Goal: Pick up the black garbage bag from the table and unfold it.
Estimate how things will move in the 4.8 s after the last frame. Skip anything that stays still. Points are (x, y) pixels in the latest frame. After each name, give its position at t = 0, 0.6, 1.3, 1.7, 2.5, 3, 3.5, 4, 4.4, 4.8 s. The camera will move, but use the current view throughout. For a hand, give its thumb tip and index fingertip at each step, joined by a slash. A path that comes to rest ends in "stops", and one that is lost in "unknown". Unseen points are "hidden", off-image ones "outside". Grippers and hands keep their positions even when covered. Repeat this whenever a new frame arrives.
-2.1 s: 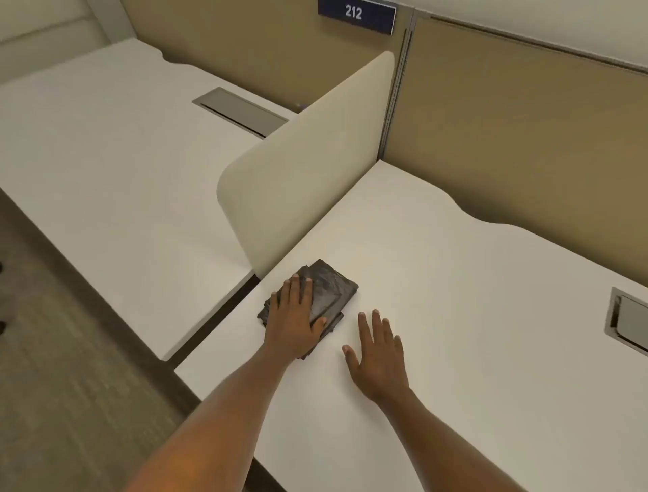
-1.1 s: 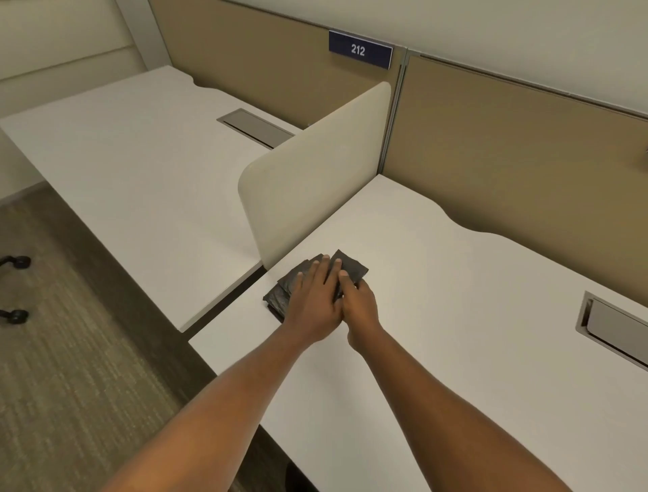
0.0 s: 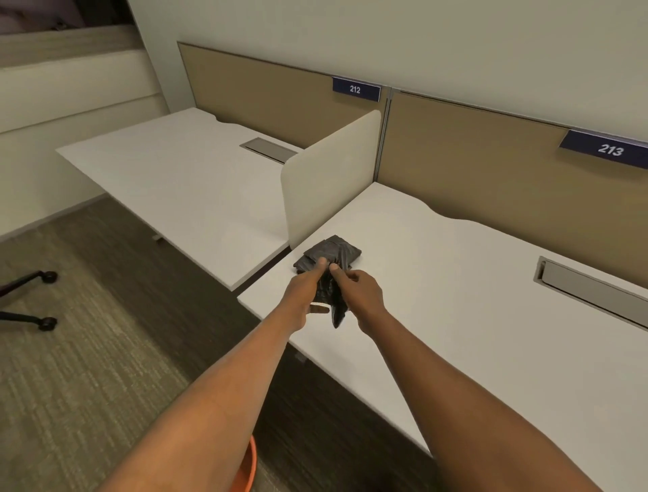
black garbage bag: (335, 292) (283, 357) outside outside outside outside outside outside outside outside
left hand: (327, 260)/(335, 276) (234, 354)/(246, 346) outside outside outside outside outside outside outside outside
right hand: (333, 263)/(334, 280) (311, 351)/(319, 342) outside/(233, 478) outside outside outside outside outside outside outside

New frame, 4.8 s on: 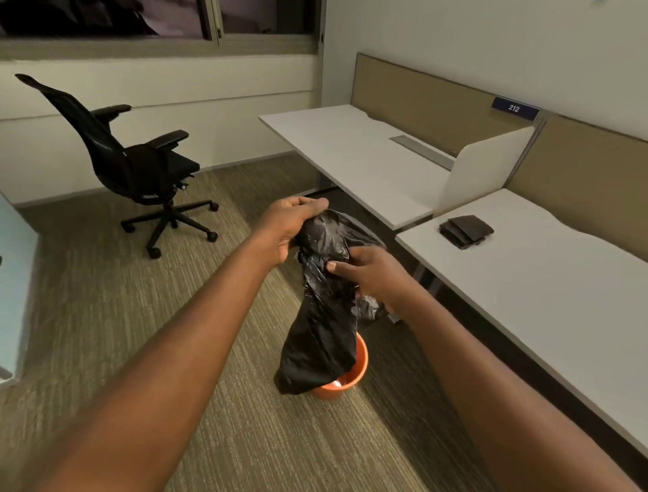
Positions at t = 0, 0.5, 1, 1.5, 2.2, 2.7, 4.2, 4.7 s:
black garbage bag: (326, 304) (335, 321) (338, 274) (344, 284) (331, 296) (335, 303) (326, 280) (328, 286)
left hand: (327, 204)/(323, 207) (326, 246)/(334, 246) (310, 216)/(310, 228) (321, 227)/(328, 241) (349, 245)/(334, 240) (322, 234)/(339, 242) (285, 210)/(295, 229) (327, 245)/(326, 233)
right hand: (326, 264)/(333, 269) (349, 242)/(339, 262) (397, 221)/(387, 230) (354, 254)/(367, 268) (378, 219)/(371, 228) (335, 253)/(343, 249) (399, 259)/(404, 249) (347, 222)/(343, 228)

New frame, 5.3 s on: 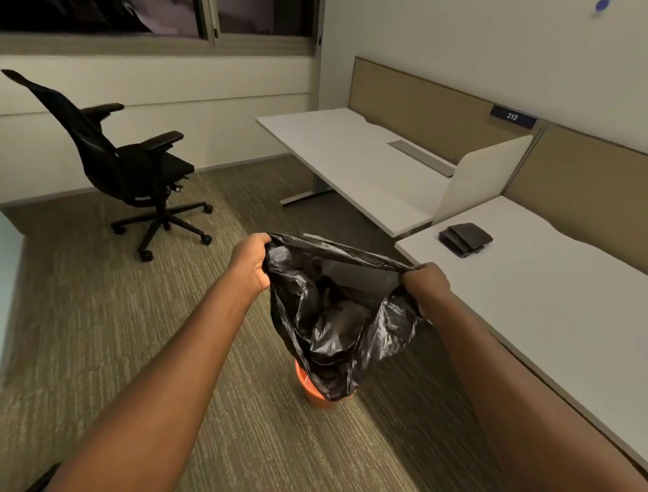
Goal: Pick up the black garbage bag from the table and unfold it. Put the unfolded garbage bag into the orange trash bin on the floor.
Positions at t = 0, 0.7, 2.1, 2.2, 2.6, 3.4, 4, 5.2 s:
black garbage bag: (339, 309) (372, 128) (340, 323) (342, 323) (340, 331) (328, 351) (326, 351) (332, 362)
left hand: (274, 243)/(284, 242) (310, 112)/(311, 141) (283, 295)/(289, 288) (288, 300)/(296, 292) (307, 316)/(313, 318) (310, 346)/(300, 340) (301, 349)/(300, 350) (309, 394)/(309, 392)
right hand: (405, 279)/(407, 277) (412, 141)/(433, 129) (394, 292)/(391, 294) (389, 294)/(386, 295) (373, 318)/(369, 317) (359, 333)/(358, 340) (347, 338)/(352, 344) (363, 387)/(363, 385)

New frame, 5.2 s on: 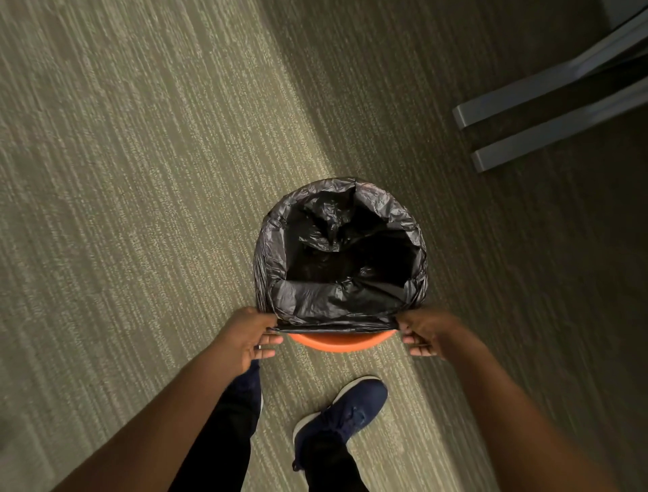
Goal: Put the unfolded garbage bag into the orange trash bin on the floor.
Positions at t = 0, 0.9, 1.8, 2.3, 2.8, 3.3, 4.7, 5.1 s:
black garbage bag: (340, 257) (338, 257) (345, 260) (346, 259) (358, 253) stops
orange trash bin: (340, 274) (340, 274) (340, 274) (340, 274) (340, 274) (354, 261) stops
left hand: (275, 323)/(275, 319) (295, 345)/(300, 337) (301, 341)/(305, 329) (301, 340)/(306, 326) (283, 284)/(287, 283) (272, 264)/(280, 264) (269, 233)/(286, 237) (262, 234)/(284, 244)
right hand: (397, 324)/(399, 326) (358, 277)/(366, 311) (384, 343)/(388, 339) (384, 332)/(386, 325) (439, 269)/(437, 270) (427, 235)/(413, 242) (314, 267)/(317, 251) (325, 245)/(325, 239)

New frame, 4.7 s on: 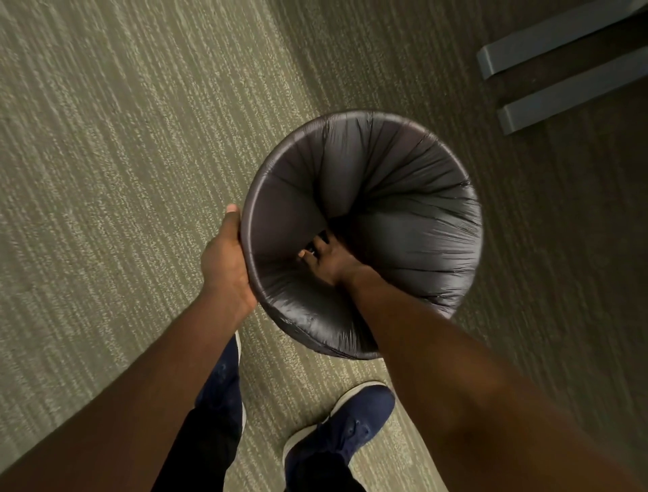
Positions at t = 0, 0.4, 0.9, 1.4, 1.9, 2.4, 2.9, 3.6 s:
black garbage bag: (361, 231) (362, 233) (361, 236) (416, 225) (592, 163) (642, 139) outside outside
orange trash bin: (361, 235) (369, 246) (380, 259) (589, 276) hidden outside outside outside
left hand: (239, 206)/(265, 213) (229, 207)/(260, 222) (222, 228)/(253, 236) (358, 330)/(314, 290) (476, 245)/(499, 230) (524, 134)/(550, 146) (642, 174)/(638, 178) outside
right hand: (305, 254)/(308, 232) (319, 224)/(320, 217) (454, 221)/(506, 188) (486, 281)/(481, 284) (583, 285)/(546, 283) (589, 237)/(578, 231) outside/(619, 213) outside/(643, 199)

